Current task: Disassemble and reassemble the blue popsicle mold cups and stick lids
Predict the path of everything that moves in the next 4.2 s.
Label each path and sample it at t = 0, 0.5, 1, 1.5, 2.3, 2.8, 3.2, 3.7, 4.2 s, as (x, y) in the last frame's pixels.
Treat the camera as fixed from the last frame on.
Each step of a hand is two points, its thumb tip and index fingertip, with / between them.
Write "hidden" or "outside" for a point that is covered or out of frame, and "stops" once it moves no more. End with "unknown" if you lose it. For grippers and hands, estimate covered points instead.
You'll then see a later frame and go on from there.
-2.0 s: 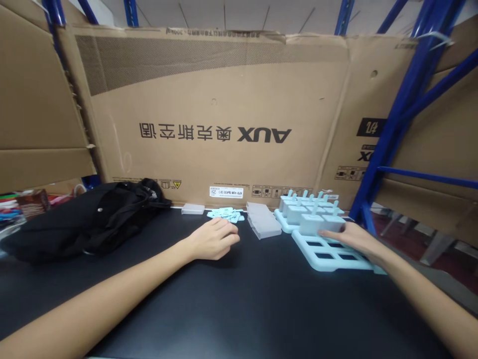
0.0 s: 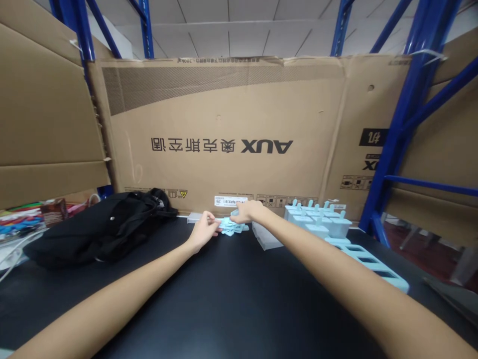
translucent popsicle cup: (238, 213) (230, 215) (198, 221) stops
translucent popsicle cup: (317, 232) (317, 232) (317, 232) (317, 232) (314, 234) (319, 231) (308, 226) (289, 234) (244, 215)
blue slotted cup lid: (317, 228) (317, 228) (317, 228) (317, 228) (314, 227) (318, 223) (305, 221) (282, 231) (241, 214)
left hand: (220, 223)/(215, 220) (205, 214)/(202, 214) (191, 225)/(193, 217) (186, 225)/(195, 222) (194, 223)/(196, 222) (195, 223)/(198, 222) (253, 215)/(249, 218) (230, 201)/(228, 205) (210, 214)/(207, 215)
right hand: (231, 221)/(239, 211) (222, 221)/(230, 212) (231, 208)/(240, 200) (304, 242)/(325, 248) (302, 238)/(324, 248) (308, 235)/(324, 234) (304, 234)/(307, 230) (288, 241)/(289, 235) (240, 221)/(246, 209)

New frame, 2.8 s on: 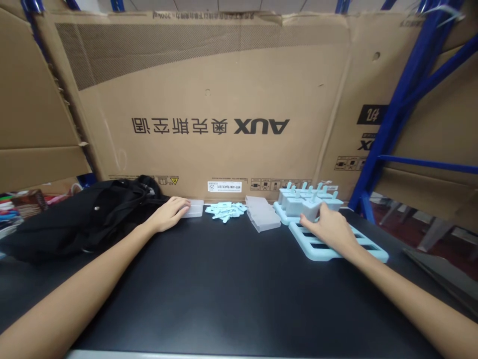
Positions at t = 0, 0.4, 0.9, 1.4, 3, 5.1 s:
translucent popsicle cup: (311, 210) (301, 207) (283, 215) (239, 199) (189, 220) (189, 220)
translucent popsicle cup: hidden hidden (329, 208) (329, 208) hidden (334, 184)
blue slotted cup lid: (311, 203) (299, 202) (276, 213) (235, 198) hidden hidden
left hand: (188, 208)/(191, 208) (247, 197)/(243, 201) (224, 185)/(222, 189) (203, 199)/(200, 201) (185, 204)/(188, 203) (251, 183)/(249, 189)
right hand: (302, 214)/(316, 213) (298, 214)/(300, 210) (282, 221)/(283, 216) (234, 204)/(240, 193) (296, 186)/(303, 177) (321, 187)/(322, 192)

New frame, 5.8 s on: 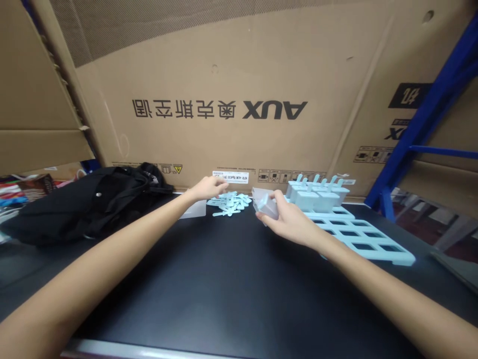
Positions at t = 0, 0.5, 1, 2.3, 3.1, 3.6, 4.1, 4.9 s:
translucent popsicle cup: (266, 204) (242, 194) (206, 188) (194, 192) stops
translucent popsicle cup: (329, 202) (329, 202) (329, 202) (329, 202) (326, 200) (302, 194) (268, 223) (243, 187)
blue slotted cup lid: (262, 202) (238, 193) hidden hidden hidden hidden hidden hidden
blue slotted cup lid: (329, 195) (329, 195) (329, 195) (329, 195) (328, 194) (301, 185) (261, 219) (238, 190)
left hand: (229, 184)/(227, 189) (195, 188)/(194, 193) (185, 188)/(185, 186) (184, 197)/(189, 187) (179, 196)/(183, 185) (237, 175)/(238, 173) (230, 179)/(227, 188) (234, 231)/(229, 231)
right hand: (261, 214)/(267, 205) (234, 196)/(244, 186) (207, 191)/(208, 181) (335, 190)/(345, 186) (314, 202)/(327, 209) (296, 200)/(300, 196) (258, 221)/(262, 220) (236, 192)/(245, 182)

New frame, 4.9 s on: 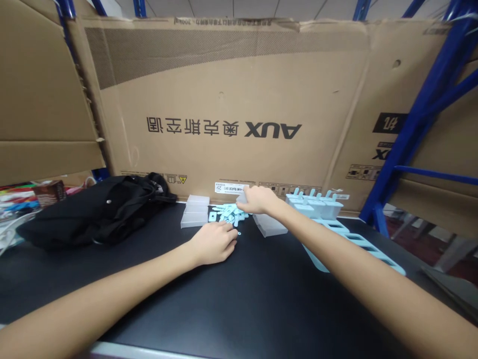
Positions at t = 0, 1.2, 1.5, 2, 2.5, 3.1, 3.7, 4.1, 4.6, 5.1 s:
translucent popsicle cup: (244, 198) (199, 199) stops
translucent popsicle cup: (305, 211) (305, 211) (305, 211) (305, 214) (304, 215) (292, 226) (275, 258) (272, 261) (246, 207) (269, 204)
blue popsicle stick: hidden hidden hidden (305, 206) (304, 208) (280, 220) (228, 213) (225, 217) hidden hidden
blue slotted cup lid: (305, 207) (305, 207) (305, 207) (305, 208) (303, 209) (284, 219) (264, 251) (261, 256) (238, 202) (237, 209)
left hand: (236, 240)/(231, 241) (238, 243)/(237, 244) (246, 258)/(243, 256) (248, 259)/(248, 256) (251, 259)/(247, 255) (259, 216)/(254, 207) (224, 203)/(224, 207) (223, 230)/(228, 230) (228, 237)/(233, 237) (227, 237)/(233, 236)
right hand: (238, 203)/(247, 194) (313, 189)/(318, 182) (299, 212)/(311, 212) (294, 214)/(309, 222) (293, 214)/(308, 223) (288, 230)/(282, 212) (282, 265)/(261, 244) (268, 268)/(259, 239) (241, 210)/(244, 192) (267, 205)/(264, 195)

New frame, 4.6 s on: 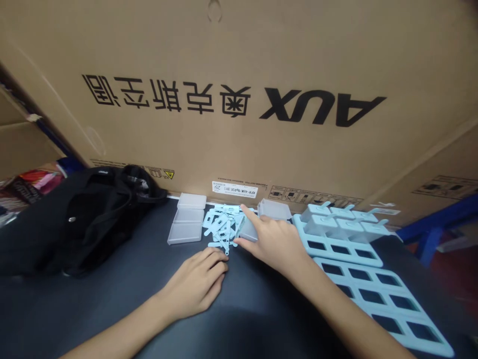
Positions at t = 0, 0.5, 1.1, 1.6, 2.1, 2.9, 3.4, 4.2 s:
translucent popsicle cup: (249, 228) (283, 234) (277, 221) stops
translucent popsicle cup: (374, 233) (374, 233) (374, 233) (374, 233) (376, 232) (266, 303) (260, 308) (267, 299)
blue popsicle stick: (382, 222) (382, 222) (382, 222) (382, 222) (386, 220) (244, 282) (234, 263) (229, 236)
blue slotted cup lid: (239, 226) (236, 240) stops
blue slotted cup lid: (376, 228) (376, 228) (376, 228) (376, 228) (379, 227) (254, 299) (248, 302) (253, 289)
left hand: (221, 275)/(229, 272) (221, 274)/(229, 270) (221, 273)/(229, 270) (221, 274)/(229, 271) (221, 274)/(230, 272) (227, 303)/(230, 261) (219, 272)/(229, 265) (219, 262)/(227, 252)
right hand: (241, 237)/(249, 206) (278, 241)/(276, 219) (284, 231)/(276, 213) unknown

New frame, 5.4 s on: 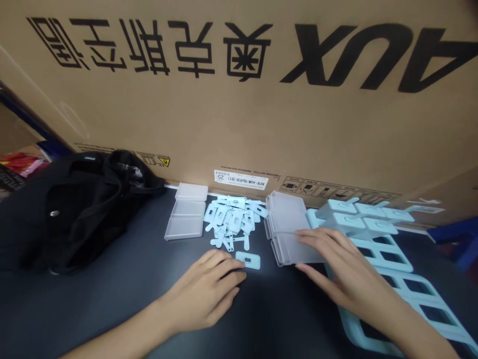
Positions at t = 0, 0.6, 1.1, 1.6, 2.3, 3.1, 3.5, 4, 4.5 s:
translucent popsicle cup: (376, 229) (376, 229) (376, 229) (376, 233) (395, 237) (411, 243) (335, 222) (267, 198) (257, 190)
blue popsicle stick: hidden hidden (379, 222) (379, 221) (404, 222) (418, 237) (310, 192) hidden hidden
blue slotted cup lid: (248, 260) (251, 241) (258, 247) stops
blue slotted cup lid: (379, 225) (379, 225) (379, 225) (381, 226) (405, 230) (425, 243) (325, 207) (258, 192) hidden
left hand: (234, 290)/(248, 278) (247, 280)/(252, 260) (239, 282)/(243, 272) (227, 277)/(235, 268) (264, 262)/(261, 252) (261, 234)/(259, 229) (223, 269)/(224, 267) stops
right hand: (303, 265)/(297, 242) (372, 240)/(370, 224) (358, 237)/(377, 236) (349, 231)/(372, 242) (363, 230)/(379, 240) (381, 235)/(391, 231) (322, 228)/(329, 216) (255, 203)/(272, 186) (245, 195)/(265, 179)

